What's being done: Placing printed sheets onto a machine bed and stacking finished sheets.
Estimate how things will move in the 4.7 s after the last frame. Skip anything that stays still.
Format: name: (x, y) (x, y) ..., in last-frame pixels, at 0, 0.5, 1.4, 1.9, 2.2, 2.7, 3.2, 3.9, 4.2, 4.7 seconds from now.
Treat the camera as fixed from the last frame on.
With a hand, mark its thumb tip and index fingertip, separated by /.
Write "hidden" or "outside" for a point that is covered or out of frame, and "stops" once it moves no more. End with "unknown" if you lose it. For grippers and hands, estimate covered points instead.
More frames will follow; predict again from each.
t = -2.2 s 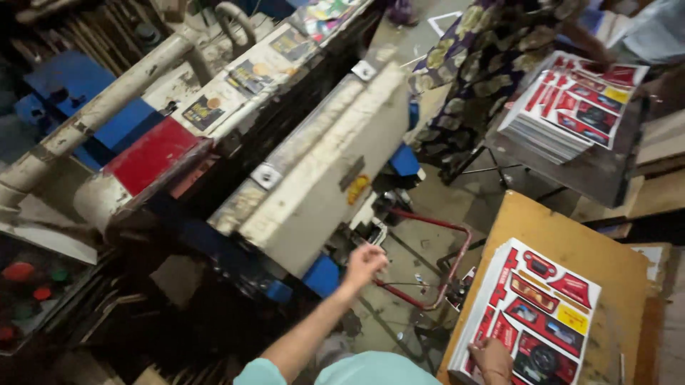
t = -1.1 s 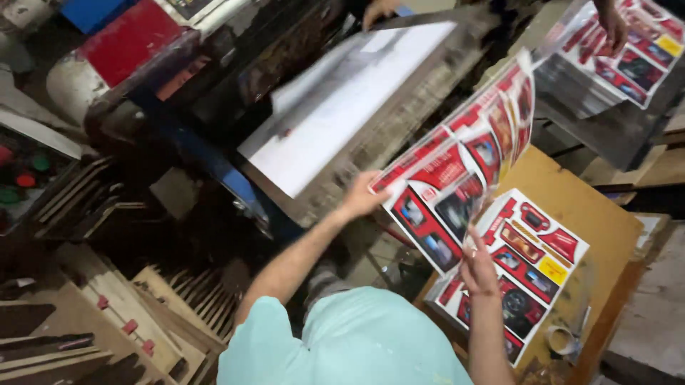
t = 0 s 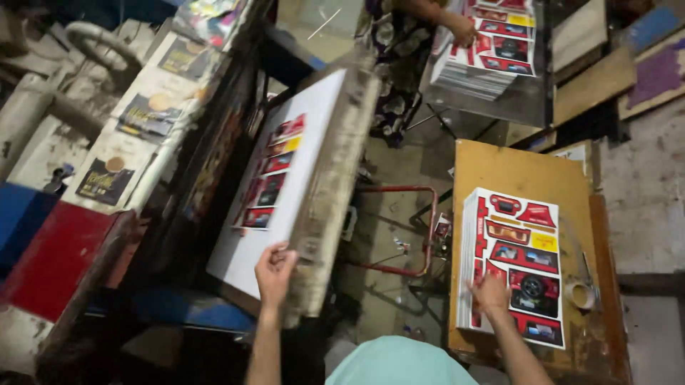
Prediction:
red printed sticker sheet: (518, 267) (520, 287) (413, 185) (333, 175) (307, 175) hidden hidden (488, 29) stops
red printed sticker sheet: hidden hidden (508, 258) (508, 258) (508, 258) (508, 258) (491, 272) (430, 177) (357, 171) (316, 177)
left hand: (292, 255)/(287, 244) (464, 325)/(460, 316) (352, 251)/(349, 244) (289, 214)/(282, 214) (260, 225)/(257, 224) (353, 267)/(350, 261) (484, 334)/(478, 318) (379, 253)/(372, 240) (313, 218)/(308, 212) (274, 224)/(267, 226)
right hand: (464, 283)/(480, 286) (470, 311)/(480, 312) (442, 261)/(436, 238) (367, 215)/(371, 202) (373, 212)/(374, 204) (452, 307)/(472, 303) (458, 301)/(460, 299) (455, 260)/(453, 239) (377, 217)/(382, 204) (385, 212)/(387, 206)

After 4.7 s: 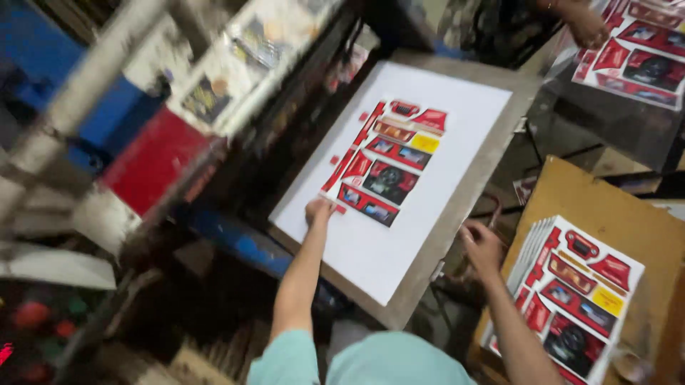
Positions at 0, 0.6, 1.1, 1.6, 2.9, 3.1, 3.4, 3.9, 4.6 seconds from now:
red printed sticker sheet: (387, 163) hidden hidden (630, 17) stops
red printed sticker sheet: (573, 305) (573, 305) (543, 299) (496, 201) hidden hidden hidden hidden (597, 72)
red printed sticker sheet: hidden hidden hidden (600, 284) (600, 284) (600, 284) (552, 295) (546, 244) (399, 133)
left hand: (334, 199)/(327, 199) (479, 308)/(477, 301) (524, 338)/(521, 329) (449, 254)/(445, 238) (434, 244)/(429, 239) (488, 300)/(485, 290) (516, 326)/(511, 310) (500, 266)/(489, 248) (352, 166)/(342, 164)
right hand: (463, 229)/(466, 223) (497, 335)/(507, 342) (538, 349)/(547, 344) (520, 281)/(521, 258) unknown

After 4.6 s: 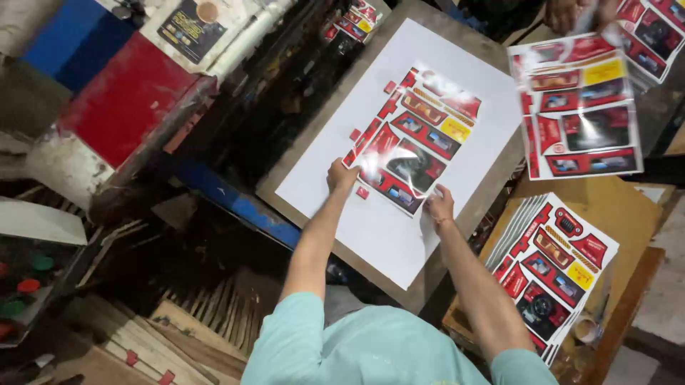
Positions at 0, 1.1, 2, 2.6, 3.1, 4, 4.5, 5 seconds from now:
red printed sticker sheet: (415, 141) hidden (669, 22) stops
red printed sticker sheet: (551, 273) (524, 293) (475, 171) (463, 223) (508, 276) (530, 266) (498, 153) (422, 117)
left hand: (359, 168)/(349, 165) (473, 318)/(469, 305) (406, 230)/(400, 217) (385, 222)/(383, 212) (445, 282)/(434, 257) (510, 273)/(511, 262) (400, 191)/(394, 184) (362, 149)/(355, 147)
right hand: (431, 196)/(436, 185) (475, 304)/(487, 304) (493, 258)/(500, 234) (498, 264)/(511, 254) (522, 319)/(529, 311) (504, 296)/(509, 284) (486, 230)/(495, 207) (442, 178)/(446, 164)

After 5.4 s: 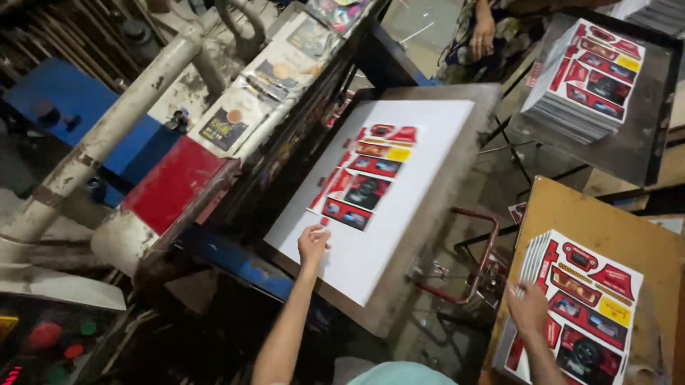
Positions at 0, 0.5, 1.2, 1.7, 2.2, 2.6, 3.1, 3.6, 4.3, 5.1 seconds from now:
red printed sticker sheet: (580, 315) (580, 315) (581, 314) (439, 187) (396, 176) (462, 136) stops
red printed sticker sheet: hidden hidden (566, 311) (566, 311) (566, 311) (566, 311) (542, 317) (533, 297) (415, 183) (601, 66)
left hand: (329, 233)/(322, 227) (465, 325)/(463, 316) (554, 346)/(552, 326) (377, 231)/(372, 227) (349, 214)/(340, 213) (354, 241)/(349, 233) (494, 374)/(495, 359) (549, 349)/(545, 333) (367, 214)/(361, 210) (368, 232)/(363, 225)
right hand: (501, 284)/(510, 284) (508, 339)/(516, 343) (553, 366)/(547, 347) (454, 252)/(458, 236) (432, 236)/(432, 227) (506, 322)/(519, 331) (502, 343)/(508, 347) (554, 365)/(552, 353) (433, 232)/(439, 223) (501, 317)/(518, 327)

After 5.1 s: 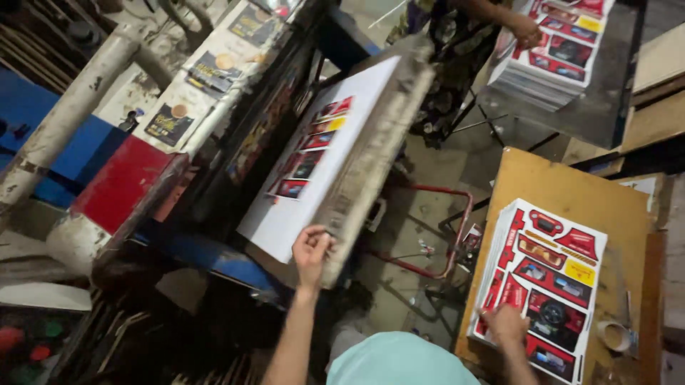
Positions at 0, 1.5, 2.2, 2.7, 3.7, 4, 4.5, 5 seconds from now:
red printed sticker sheet: (544, 291) (403, 167) (360, 173) hidden hidden (537, 40) stops
red printed sticker sheet: hidden (541, 281) (541, 281) (541, 281) (524, 290) (453, 222) (352, 154) (543, 26)
left hand: (331, 236)/(327, 229) (353, 224)/(349, 217) (311, 214)/(305, 212) (404, 267)/(403, 258) (479, 305)/(458, 276) (400, 241)/(394, 231) (310, 184)/(304, 186) (314, 215)/(312, 208)
right hand: (479, 306)/(498, 313) (433, 235)/(435, 220) (428, 217)/(430, 207) (469, 311)/(484, 319) (507, 319)/(519, 309) (478, 269)/(474, 260) (392, 189)/(400, 181) (459, 279)/(481, 289)

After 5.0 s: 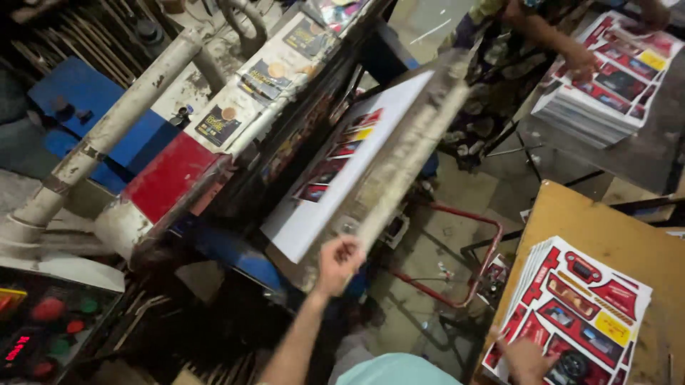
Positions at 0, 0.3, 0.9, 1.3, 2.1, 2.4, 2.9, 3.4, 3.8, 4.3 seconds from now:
red printed sticker sheet: (573, 321) (573, 321) (566, 320) (524, 235) (389, 177) (348, 162) stops
red printed sticker sheet: hidden hidden (564, 334) (564, 334) (564, 334) (564, 334) (569, 338) (578, 311) (469, 207) (398, 167)
left hand: (362, 252)/(359, 244) (461, 331)/(458, 320) (560, 350)/(550, 333) (447, 278)/(442, 265) (346, 212)/(338, 213) (347, 242)/(344, 233) (483, 365)/(485, 353) (535, 338)/(532, 327) (400, 253)/(397, 243) (358, 199)/(350, 199)
right hand: (497, 330)/(520, 344) (496, 346)/(516, 355) (579, 378)/(579, 366) (529, 315)/(529, 292) (446, 231)/(448, 222) (490, 318)/(512, 336) (490, 333)/(497, 341) (543, 365)/(539, 348) (493, 282)/(494, 261) (428, 220)/(436, 210)

